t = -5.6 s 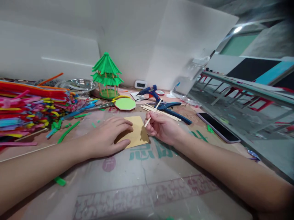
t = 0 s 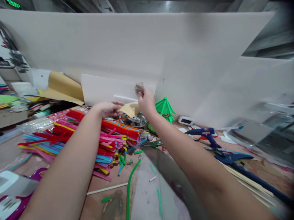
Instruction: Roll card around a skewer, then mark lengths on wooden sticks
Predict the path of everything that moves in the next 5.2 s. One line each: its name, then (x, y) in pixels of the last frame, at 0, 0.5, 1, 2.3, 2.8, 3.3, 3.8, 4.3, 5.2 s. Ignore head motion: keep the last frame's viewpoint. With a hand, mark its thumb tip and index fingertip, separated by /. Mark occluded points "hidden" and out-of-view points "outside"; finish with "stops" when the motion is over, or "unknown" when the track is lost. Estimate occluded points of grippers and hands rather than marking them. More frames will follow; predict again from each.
yellow card sheet: (130, 109) (131, 118) stops
wooden skewer: hidden hidden (250, 192) (214, 185) (216, 201) (223, 211) stops
small clear tape roll: (139, 89) (133, 117) stops
left hand: (123, 106)/(123, 106) (125, 110)/(122, 107) (191, 161)/(181, 158) (138, 140)/(133, 138) unknown
right hand: (139, 95)/(136, 88) (146, 123)/(139, 115) (231, 176)/(229, 173) (217, 188)/(204, 182) (221, 199)/(207, 192) (246, 163)/(236, 161) (228, 162)/(216, 157) (204, 143)/(202, 140) (229, 208)/(236, 207)

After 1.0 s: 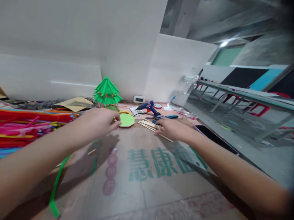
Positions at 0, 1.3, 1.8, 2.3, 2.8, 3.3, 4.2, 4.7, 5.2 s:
wooden skewer: (162, 136) (142, 139) (137, 148) (138, 152) (138, 152) (138, 152) (142, 151) (140, 141) (136, 143)
clear plastic triangle ruler: hidden hidden hidden hidden hidden hidden (126, 160) (133, 158) (132, 157)
purple pen: hidden hidden hidden hidden hidden hidden (162, 162) (159, 152) (167, 167)
left hand: (121, 126)/(118, 127) (72, 122)/(70, 121) unknown
right hand: (157, 130)/(157, 129) (145, 140)/(141, 140) (143, 146)/(138, 145) (162, 118)/(158, 119) (154, 121)/(150, 121) (145, 112)/(145, 111) (148, 150)/(151, 147) (147, 140)/(151, 138) (140, 155)/(143, 155)

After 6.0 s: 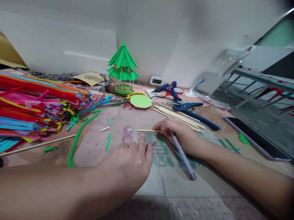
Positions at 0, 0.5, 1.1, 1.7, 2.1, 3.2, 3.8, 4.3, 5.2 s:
wooden skewer: (157, 131) (157, 132) (203, 97) (151, 129) (157, 128) (154, 132) (149, 132) (146, 131) (154, 132)
purple pen: (183, 155) (184, 155) (233, 123) (188, 146) (187, 146) (183, 160) (184, 164) (185, 164) (180, 160)
left hand: (137, 155)/(149, 144) (139, 156)/(150, 145) (136, 156)/(150, 145) (137, 156)/(151, 145) (137, 156)/(150, 143) (137, 157)/(149, 144) (141, 155)/(147, 144) (143, 155)/(148, 143) (138, 139)/(142, 140)
right hand: (163, 134)/(167, 137) (163, 134)/(166, 138) (182, 107)/(194, 100) (164, 124)/(174, 124) (165, 129)/(174, 129) (159, 135)/(169, 141) (160, 135)/(164, 145) (160, 136)/(164, 145) (161, 134)/(165, 139)

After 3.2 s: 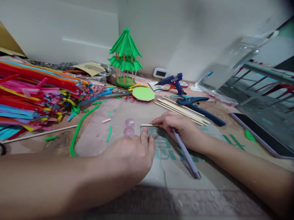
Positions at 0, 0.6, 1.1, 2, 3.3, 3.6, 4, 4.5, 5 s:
wooden skewer: (157, 125) (151, 125) (148, 124) (157, 125) (164, 116) (164, 118) (172, 115) (181, 127) (181, 127)
clear plastic triangle ruler: (151, 133) (150, 132) (150, 132) (151, 137) (151, 137) (151, 137) (158, 136) (157, 136) (159, 137)
purple pen: (186, 153) (187, 157) (188, 158) (183, 153) (188, 152) (188, 153) (192, 149) (204, 144) (196, 144)
left hand: (138, 149)/(151, 137) (143, 148)/(149, 137) (145, 147)/(150, 136) (140, 131)/(144, 132) (145, 116)/(151, 119) (152, 117)/(149, 123) (158, 142)/(151, 142) (158, 146)/(155, 137) (147, 95)/(141, 84)
right hand: (162, 128)/(172, 134) (163, 129)/(166, 138) (163, 129)/(166, 139) (164, 127)/(168, 133) (171, 124)/(173, 129) (170, 125)/(173, 130) (172, 121)/(177, 125) (169, 116)/(162, 118) (167, 116)/(161, 118)

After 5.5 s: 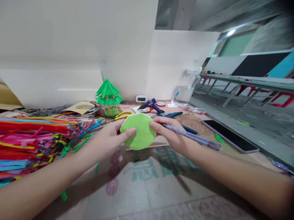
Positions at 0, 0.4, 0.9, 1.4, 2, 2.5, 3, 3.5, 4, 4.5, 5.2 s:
wooden skewer: (160, 145) (160, 145) (160, 145) (160, 145) (160, 145) (160, 145) (143, 149) (139, 145) (140, 145) (137, 146) (135, 147)
purple pen: (191, 136) (196, 136) (198, 145) (196, 144) (193, 134) (180, 134) (163, 156) (156, 159) (158, 162) (161, 167) (161, 170)
light green polygon disc: (138, 131) (139, 135) (141, 136) (141, 136) (138, 131) (124, 121) (122, 124) stops
left hand: (139, 129)/(140, 126) (135, 134)/(135, 139) (128, 138)/(135, 142) (127, 138)/(132, 144) (128, 128)/(126, 137) (120, 120)/(117, 126) unknown
right hand: (149, 122)/(147, 128) (151, 122)/(154, 135) (153, 123)/(154, 134) (151, 124)/(154, 135) (149, 128)/(147, 137) (148, 123)/(148, 135) (143, 145)/(151, 140) (144, 145)/(149, 144) (146, 145)/(149, 146) (145, 148)/(148, 151) (143, 149)/(145, 155)

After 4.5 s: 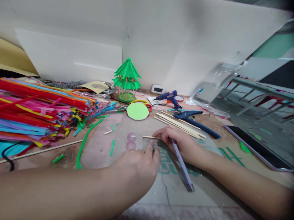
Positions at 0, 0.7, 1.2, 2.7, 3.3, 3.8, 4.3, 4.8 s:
wooden skewer: (155, 137) (153, 137) (147, 136) (147, 137) (147, 136) (147, 136) (146, 137) hidden
clear plastic triangle ruler: (153, 145) (154, 145) (153, 145) (152, 145) (152, 146) (152, 149) stops
purple pen: (182, 165) (183, 168) (183, 168) (183, 170) (183, 169) (180, 163) (178, 159) (180, 164)
left hand: (144, 161)/(158, 147) (147, 161)/(158, 147) (148, 163)/(157, 147) (150, 161)/(156, 147) (151, 161)/(155, 148) (148, 161)/(155, 150) (145, 165)/(155, 151) (150, 166)/(156, 150)
right hand: (164, 141)/(169, 145) (162, 142)/(164, 148) (160, 143)/(163, 150) (160, 142)/(162, 150) (160, 143)/(161, 150) (162, 143)/(159, 149) (162, 143)/(153, 147) (160, 142)/(160, 150)

